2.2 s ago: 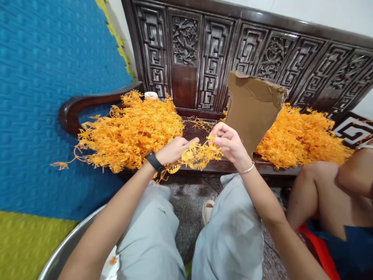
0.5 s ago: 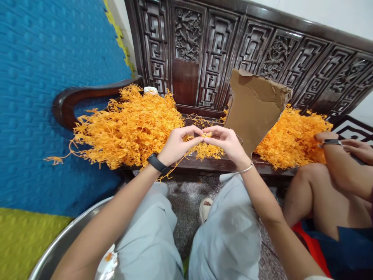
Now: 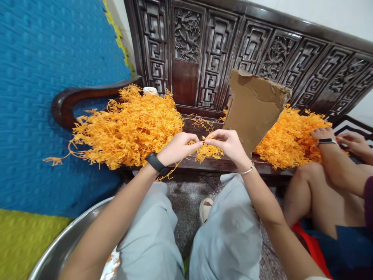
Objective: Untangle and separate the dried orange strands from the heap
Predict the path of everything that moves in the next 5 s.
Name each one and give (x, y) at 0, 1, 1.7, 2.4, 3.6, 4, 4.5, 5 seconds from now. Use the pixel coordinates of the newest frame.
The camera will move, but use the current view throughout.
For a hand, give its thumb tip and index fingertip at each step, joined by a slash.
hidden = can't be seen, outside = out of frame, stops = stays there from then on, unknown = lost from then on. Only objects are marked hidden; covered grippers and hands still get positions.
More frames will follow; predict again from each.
branching dried orange sprig: (189, 152) (182, 171) (191, 168) (194, 163) (195, 160) (198, 159) (193, 165) (200, 159)
small orange tuft: hidden (241, 121) (217, 144) hidden hidden hidden hidden hidden
left hand: (207, 144)/(202, 150) (198, 128)/(184, 142) (207, 153)/(202, 162) (207, 142)/(203, 150) (211, 140)/(206, 142) (211, 136)/(205, 137) (210, 141)/(209, 142) (211, 138)/(206, 142)
right hand: (205, 142)/(208, 141) (241, 121)/(228, 125) (215, 147)/(216, 146) (213, 138)/(211, 137) (210, 136)/(212, 135) (210, 136)/(212, 135) stops

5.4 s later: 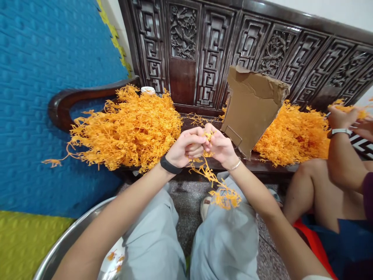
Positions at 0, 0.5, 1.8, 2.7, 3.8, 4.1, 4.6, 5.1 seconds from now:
branching dried orange sprig: (210, 176) (206, 201) (182, 147) (194, 154) (192, 149) (194, 155) (193, 148) (190, 149)
small orange tuft: (209, 135) (219, 134) (214, 138) hidden hidden hidden hidden hidden
left hand: (207, 139)/(201, 143) (204, 145)/(198, 150) (182, 119)/(193, 122) (191, 121)/(203, 129) (198, 137)/(196, 131) (205, 143)/(192, 140) (209, 137)/(204, 136) (206, 133)/(202, 139)
right hand: (211, 138)/(210, 138) (219, 135)/(217, 136) (213, 139)/(210, 132) (190, 149)/(200, 142) (204, 133)/(211, 133) (202, 136)/(210, 133) (209, 131)/(217, 127) (204, 137)/(201, 129)

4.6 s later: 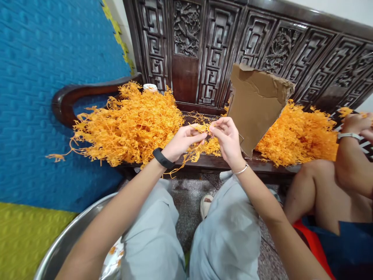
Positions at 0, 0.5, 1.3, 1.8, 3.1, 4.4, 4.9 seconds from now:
branching dried orange sprig: (195, 146) (191, 146) (188, 148) (196, 148) (193, 152) (195, 185) (194, 159)
small orange tuft: hidden hidden hidden hidden hidden (210, 157) (217, 122)
left hand: (211, 136)/(206, 135) (208, 132)/(204, 138) (209, 131)/(204, 135) (211, 131)/(207, 134) (207, 140)/(198, 141) (205, 169)/(200, 166) (204, 147)/(201, 146)
right hand: (211, 129)/(219, 125) (206, 136)/(203, 127) (209, 128)/(217, 129) (213, 129)/(214, 121) (204, 138)/(206, 139) (215, 159)/(212, 159) (219, 126)/(218, 122)

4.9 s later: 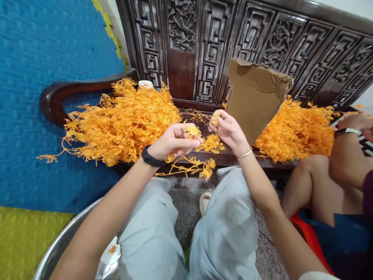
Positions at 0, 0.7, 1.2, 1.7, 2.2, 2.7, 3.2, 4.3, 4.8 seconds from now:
branching dried orange sprig: (191, 157) (187, 147) (188, 148) (186, 147) (181, 147) (184, 143) (190, 143) (186, 144) (185, 146)
small orange tuft: (215, 119) (221, 139) hidden hidden hidden hidden hidden hidden hidden
left hand: (201, 145)/(199, 143) (196, 125)/(195, 130) (203, 132)/(204, 131) (204, 135)/(205, 133) (201, 133)/(205, 124) (196, 130)/(204, 125) (196, 133)/(204, 131) (198, 132)/(195, 141) (200, 129)/(197, 133)
right hand: (217, 123)/(216, 119) (217, 139)/(218, 140) (214, 129)/(213, 127) (201, 132)/(198, 126) (203, 131)/(205, 131) (202, 136)/(205, 134) (205, 143)/(206, 141) (198, 137)/(201, 139) (197, 135)/(199, 135)

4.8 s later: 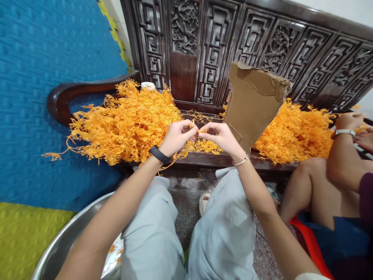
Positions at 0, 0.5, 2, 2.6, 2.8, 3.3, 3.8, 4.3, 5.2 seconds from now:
branching dried orange sprig: (185, 146) (189, 150) (179, 146) (193, 149) (191, 146) (188, 145) (194, 144) (196, 149) (191, 149)
small orange tuft: hidden hidden (219, 134) (223, 142) hidden hidden hidden hidden hidden
left hand: (200, 130)/(197, 133) (199, 140)/(199, 144) (189, 132)/(192, 137) (203, 125)/(209, 125) (200, 121)/(206, 119) (195, 119)/(201, 120) (201, 136)/(206, 113) (207, 138)/(204, 132) (206, 133)/(202, 133)
right hand: (198, 135)/(199, 135) (200, 141)/(202, 142) (216, 135)/(217, 135) (221, 139)/(221, 140) (220, 137)/(221, 136) (211, 130)/(212, 133) (200, 138)/(199, 137) (205, 136)/(207, 135) (208, 130)/(209, 125)

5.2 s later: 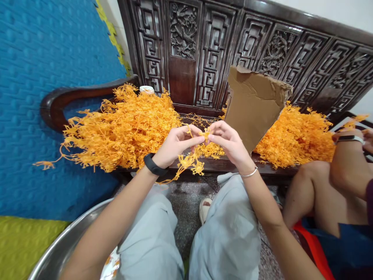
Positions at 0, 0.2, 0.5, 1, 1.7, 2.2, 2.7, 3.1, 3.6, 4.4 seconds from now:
branching dried orange sprig: (191, 157) (188, 157) (188, 161) (193, 165) (193, 159) (194, 163) (187, 164) (179, 160) (179, 158) (182, 160)
small orange tuft: hidden hidden hidden hidden hidden (204, 144) (232, 127) (218, 134) (223, 143) hidden
left hand: (207, 140)/(202, 139) (206, 142)/(202, 143) (207, 149)/(200, 151) (203, 151)/(203, 155) (202, 138)/(201, 139) (201, 131)/(186, 148) (192, 128)/(172, 150) (184, 118)/(177, 142) (181, 114)/(186, 132) (185, 118)/(202, 126)
right hand: (209, 137)/(210, 131) (205, 143)/(203, 126) (202, 148)/(203, 147) (203, 147)/(205, 148) (209, 138)/(210, 139) (205, 144)/(207, 145) (234, 129)/(231, 132) (218, 133)/(218, 133) (221, 139)/(221, 140) (187, 154)/(187, 153)

